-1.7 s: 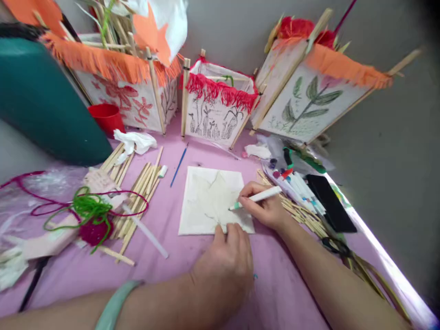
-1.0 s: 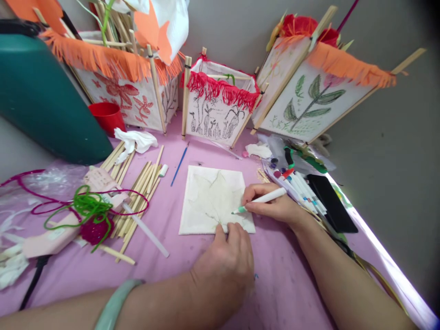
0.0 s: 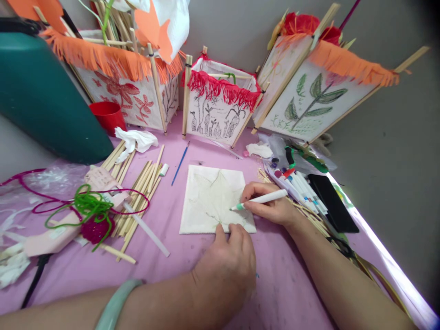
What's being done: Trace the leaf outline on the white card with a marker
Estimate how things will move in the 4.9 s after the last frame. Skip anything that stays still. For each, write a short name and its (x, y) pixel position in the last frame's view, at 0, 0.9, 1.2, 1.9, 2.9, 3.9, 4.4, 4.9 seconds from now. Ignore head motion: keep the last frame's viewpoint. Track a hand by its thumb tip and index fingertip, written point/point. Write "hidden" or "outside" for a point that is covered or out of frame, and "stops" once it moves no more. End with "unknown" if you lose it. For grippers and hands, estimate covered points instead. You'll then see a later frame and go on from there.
left hand: (252, 259)/(247, 235) (250, 259)/(248, 237) (251, 260)/(248, 237) (252, 261)/(248, 237) (253, 264)/(247, 242) stops
right hand: (244, 205)/(245, 205) (247, 205)/(252, 203) (243, 208)/(247, 207) (249, 201)/(254, 202) (241, 209)/(243, 210) (240, 212)/(241, 212) (245, 217)/(245, 217) (244, 211)/(246, 213)

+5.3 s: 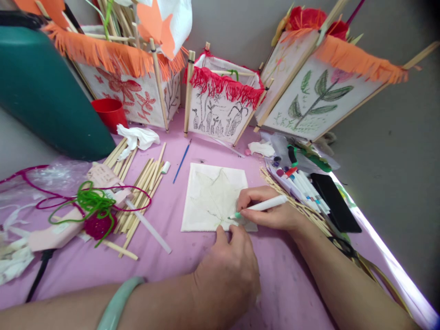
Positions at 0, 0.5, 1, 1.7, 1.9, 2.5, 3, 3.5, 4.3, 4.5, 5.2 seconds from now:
white marker with green tip: (259, 207) (266, 198) (257, 188) (255, 177) (253, 170) (247, 172) (250, 172) (249, 174) (251, 177) stops
left hand: (254, 264)/(249, 242) (254, 264)/(250, 240) (254, 257)/(253, 232) stops
right hand: (242, 215)/(245, 216) (248, 202)/(251, 205) (241, 187)/(243, 187) (247, 175)/(242, 177) (242, 167)/(242, 170) (237, 171)/(235, 171) (239, 172)/(238, 175) (238, 174)/(236, 176) (239, 176)/(238, 180) stops

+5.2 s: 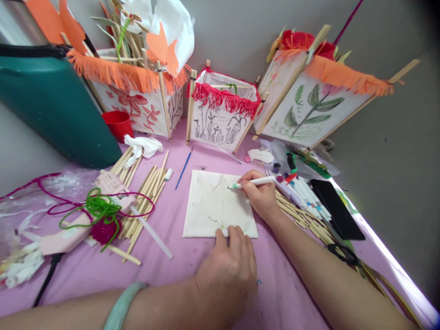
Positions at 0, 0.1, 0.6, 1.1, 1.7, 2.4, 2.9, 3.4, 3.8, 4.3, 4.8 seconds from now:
right hand: (242, 182)/(240, 185) (243, 181)/(240, 184) (242, 184)/(241, 188) (243, 185)/(241, 189) (240, 188)/(239, 192) (242, 189)/(241, 193) (241, 187)/(240, 192) (245, 185)/(244, 190) (243, 188)/(242, 193) (240, 192)/(238, 197) (241, 186)/(239, 193)

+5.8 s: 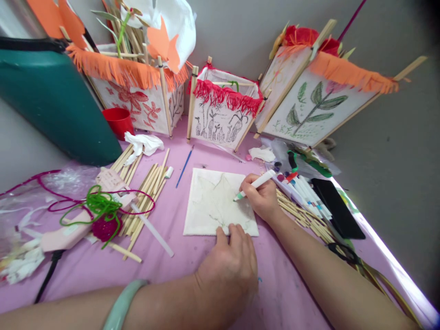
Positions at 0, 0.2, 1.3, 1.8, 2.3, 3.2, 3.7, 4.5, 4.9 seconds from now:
white marker with green tip: (254, 185) (253, 187) (249, 191) (250, 189) (249, 192) (249, 192) (246, 194) stops
right hand: (243, 185)/(242, 193) (240, 186)/(239, 195) (235, 192)/(235, 201) (237, 190)/(237, 198) (235, 193)/(237, 204) (236, 192)/(237, 203) (233, 196)/(233, 204) stops

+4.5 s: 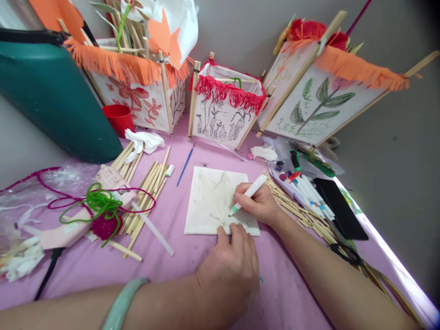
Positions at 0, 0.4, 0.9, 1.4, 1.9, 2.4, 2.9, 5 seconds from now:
white marker with green tip: (248, 194) (247, 193) (249, 194) (247, 196) (246, 197) (246, 198) (245, 187) (214, 187)
right hand: (234, 196)/(236, 205) (234, 194)/(234, 202) (235, 195)/(236, 205) (233, 198)/(235, 208) (233, 199)/(234, 208) (233, 199)/(235, 209) (231, 190)/(226, 187) unknown

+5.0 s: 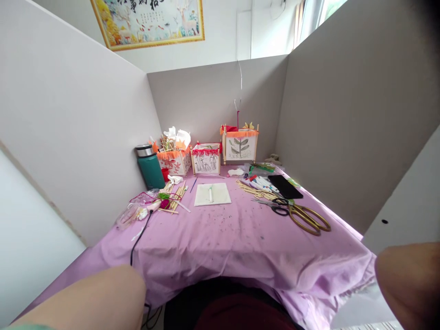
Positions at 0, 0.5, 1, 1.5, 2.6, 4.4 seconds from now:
white marker with green tip: (210, 193) (210, 193) (223, 187) (237, 180) (246, 212) (246, 185)
white card with leaf outline: (212, 193) (212, 193) (212, 193) (212, 193) (212, 193) (221, 219)

